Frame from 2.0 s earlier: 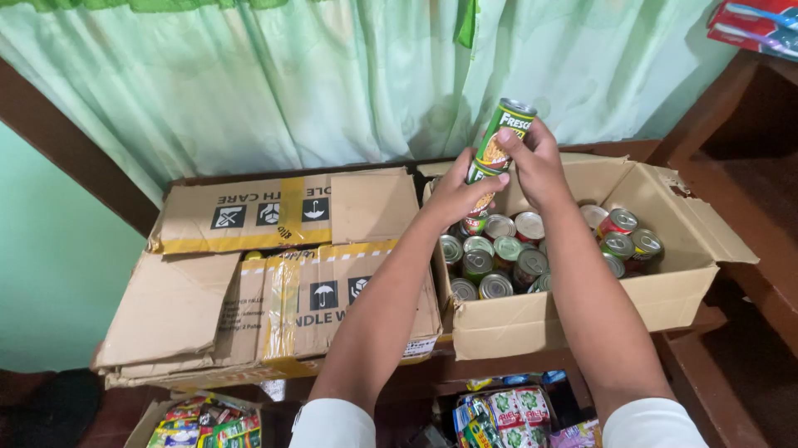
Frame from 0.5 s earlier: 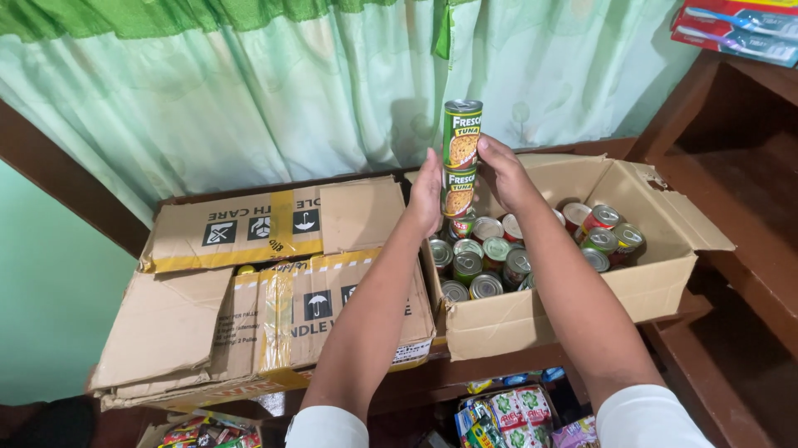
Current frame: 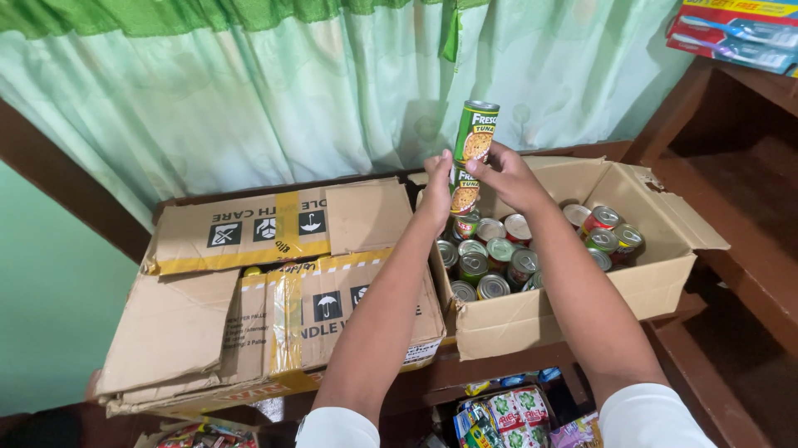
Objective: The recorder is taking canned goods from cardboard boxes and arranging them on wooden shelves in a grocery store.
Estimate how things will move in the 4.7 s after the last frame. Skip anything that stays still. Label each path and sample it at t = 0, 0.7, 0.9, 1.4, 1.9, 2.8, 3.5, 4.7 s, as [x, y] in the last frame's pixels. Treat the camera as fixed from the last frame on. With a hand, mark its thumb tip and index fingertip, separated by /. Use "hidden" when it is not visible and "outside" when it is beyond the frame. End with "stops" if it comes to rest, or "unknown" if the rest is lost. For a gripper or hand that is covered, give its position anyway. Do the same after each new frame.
green Fresca tuna can: [475, 133] [488, 144] [535, 143] outside outside outside outside outside
green Fresca tuna can: [464, 190] [470, 199] [505, 212] [744, 358] outside outside outside outside
left hand: [443, 151]/[452, 159] [458, 158]/[469, 154] [489, 163]/[509, 158] [706, 300]/[729, 292] outside outside outside outside
right hand: [468, 164]/[463, 151] [468, 179]/[491, 164] [505, 188]/[527, 166] [731, 352]/[795, 324] outside outside outside outside

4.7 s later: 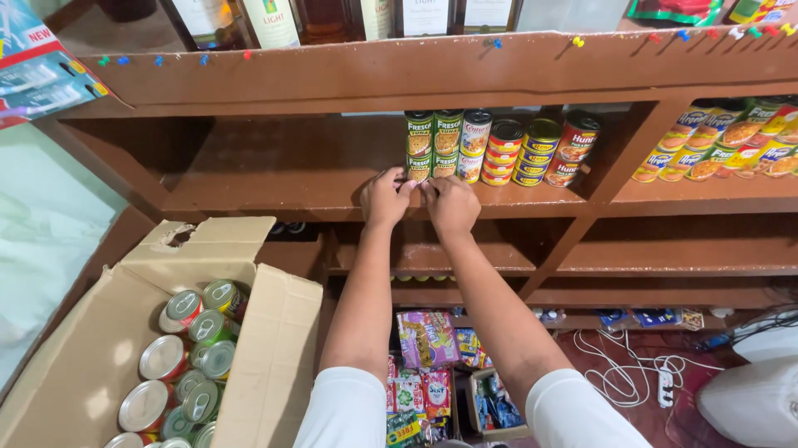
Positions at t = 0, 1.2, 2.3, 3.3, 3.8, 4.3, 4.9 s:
left hand: [414, 183]/[404, 170] [424, 183]/[403, 165] [425, 182]/[409, 169] [419, 182]/[385, 154] [439, 299]/[426, 293] [378, 352]/[392, 359] outside
right hand: [424, 184]/[431, 183] [429, 183]/[434, 182] [433, 188]/[436, 186] [449, 233]/[437, 192] [433, 254]/[432, 203] [420, 271]/[426, 210] [412, 272]/[413, 212]

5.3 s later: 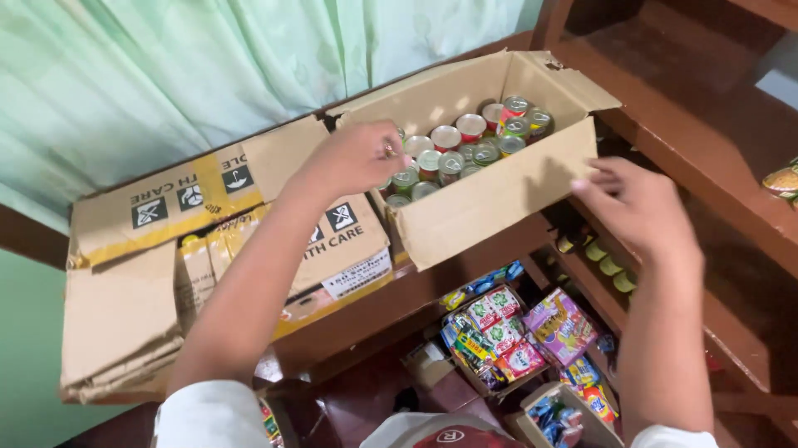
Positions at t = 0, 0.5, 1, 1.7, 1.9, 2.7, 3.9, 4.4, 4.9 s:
green 555 sardines can: hidden [402, 173] [405, 166] [411, 130] [398, 115] [411, 85] [424, 96] stops
green 555 sardines can: hidden [445, 164] [445, 164] [449, 164] [441, 139] [419, 127] [420, 135] stops
left hand: [408, 166]/[394, 157] [384, 185]/[414, 166] [408, 176]/[416, 158] [408, 133]/[413, 103] [399, 120]/[396, 84] [409, 93]/[397, 54] [416, 108]/[416, 92] [417, 110]/[414, 96] [413, 130]/[415, 106]
right hand: [579, 187]/[592, 162] [440, 151]/[422, 127] [438, 149]/[418, 135] [455, 160]/[445, 146] [439, 130]/[430, 119] [417, 117]/[400, 82] [429, 119]/[422, 90] [431, 122]/[418, 93] [432, 128]/[415, 106]

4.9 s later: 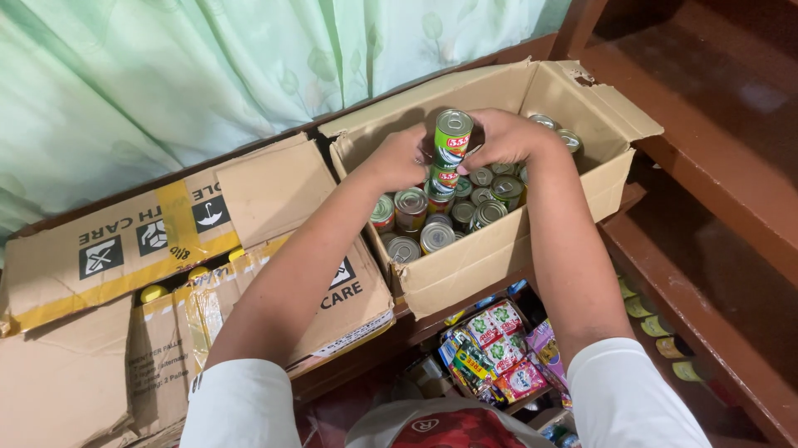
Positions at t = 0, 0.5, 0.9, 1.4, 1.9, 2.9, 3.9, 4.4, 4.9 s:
green 555 sardines can: [451, 137] [450, 138] [449, 138] [453, 138] [454, 135] [445, 146] [752, 133] outside outside
green 555 sardines can: [443, 178] [442, 182] [442, 179] [444, 179] [446, 176] [435, 190] [690, 213] outside outside
left hand: [438, 171]/[440, 141] [444, 182]/[429, 153] [441, 180]/[429, 152] [446, 181]/[426, 153] [443, 176]/[437, 142] [442, 189]/[433, 158] [707, 203]/[709, 154] outside outside
right hand: [463, 175]/[442, 144] [460, 175]/[448, 147] [454, 164]/[447, 145] [455, 166]/[448, 135] [465, 180]/[447, 147] [452, 191]/[445, 158] [728, 207]/[726, 167] outside outside

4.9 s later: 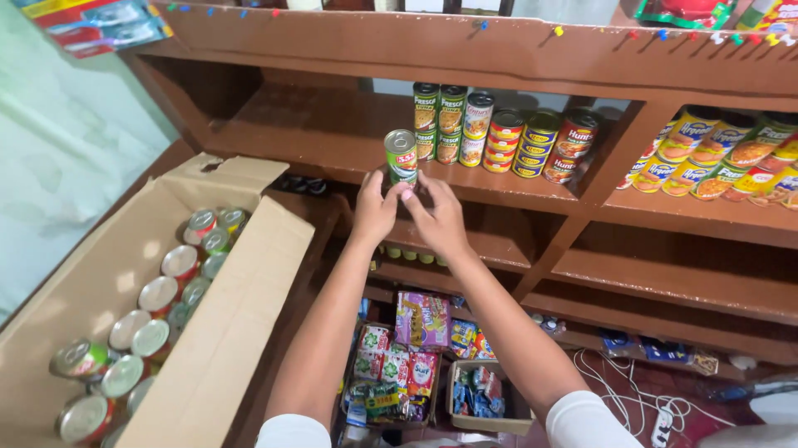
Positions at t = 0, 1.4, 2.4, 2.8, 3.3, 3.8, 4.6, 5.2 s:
green 555 sardines can: [401, 157] [401, 110] stops
green 555 sardines can: [404, 194] [405, 145] stops
left hand: [405, 184]/[395, 163] [412, 156]/[398, 142] [409, 162]/[402, 146] [408, 163]/[402, 147] [409, 163]/[403, 146] [408, 164]/[403, 146] [408, 165]/[402, 147] [453, 243]/[448, 225]
right hand: [406, 194]/[419, 174] [392, 198]/[411, 161] [399, 201]/[418, 160] [399, 201]/[416, 160] [399, 201]/[416, 158] [399, 203]/[417, 160] [403, 212]/[415, 165] [472, 244]/[446, 228]

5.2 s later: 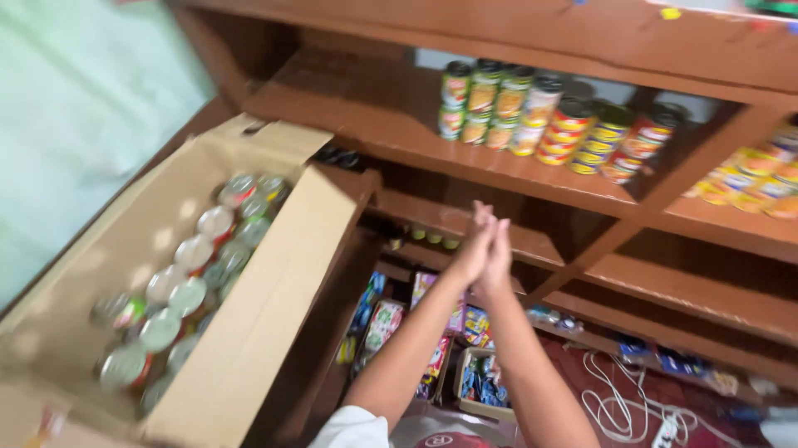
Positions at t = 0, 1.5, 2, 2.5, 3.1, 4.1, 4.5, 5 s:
yellow Argentina can: hidden [128, 330] [123, 344] [116, 275] [99, 286] [83, 286] stops
red and yellow can: hidden [56, 336] [56, 336] [56, 336] [56, 336] [56, 336] [77, 343] [101, 352]
left hand: [491, 218]/[486, 201] [86, 335]/[99, 311] [85, 338]/[76, 309] [70, 312]/[42, 293] [87, 321]/[61, 304] [90, 330]/[62, 296] [92, 326]/[63, 296] [91, 324]/[73, 290]
right hand: [511, 220]/[486, 203] [129, 327]/[144, 305] [114, 341]/[119, 329] [104, 274]/[120, 254] [110, 295]/[94, 271] [111, 425]/[100, 413] [90, 361]/[114, 354] [131, 346]/[122, 334]

